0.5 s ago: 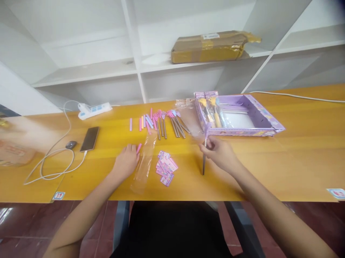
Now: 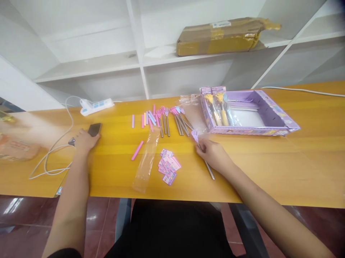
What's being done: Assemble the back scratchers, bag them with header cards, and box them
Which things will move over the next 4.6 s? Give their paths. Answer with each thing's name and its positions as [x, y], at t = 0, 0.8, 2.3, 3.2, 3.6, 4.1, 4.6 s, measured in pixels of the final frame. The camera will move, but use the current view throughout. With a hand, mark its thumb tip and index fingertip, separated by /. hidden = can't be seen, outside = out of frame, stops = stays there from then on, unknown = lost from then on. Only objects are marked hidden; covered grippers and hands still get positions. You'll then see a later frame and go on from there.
metal back scratcher with purple claw: [203, 154] [200, 158] [204, 130] [213, 166] [208, 158] [204, 158] [204, 162]
lavender handle sleeve: [133, 121] [133, 121] [136, 119] [156, 160] [157, 162] [159, 164] [161, 167]
left hand: [100, 133]/[86, 130] [100, 131]/[90, 126] [139, 119]/[137, 117] [153, 165]/[161, 157] [153, 166]/[159, 160] [155, 167]/[160, 162] [156, 169]/[162, 165]
right hand: [197, 147]/[205, 150] [191, 148]/[200, 151] [204, 117]/[201, 121] [226, 155]/[217, 162] [232, 152]/[221, 155] [229, 165]/[223, 167] [230, 154]/[223, 162]

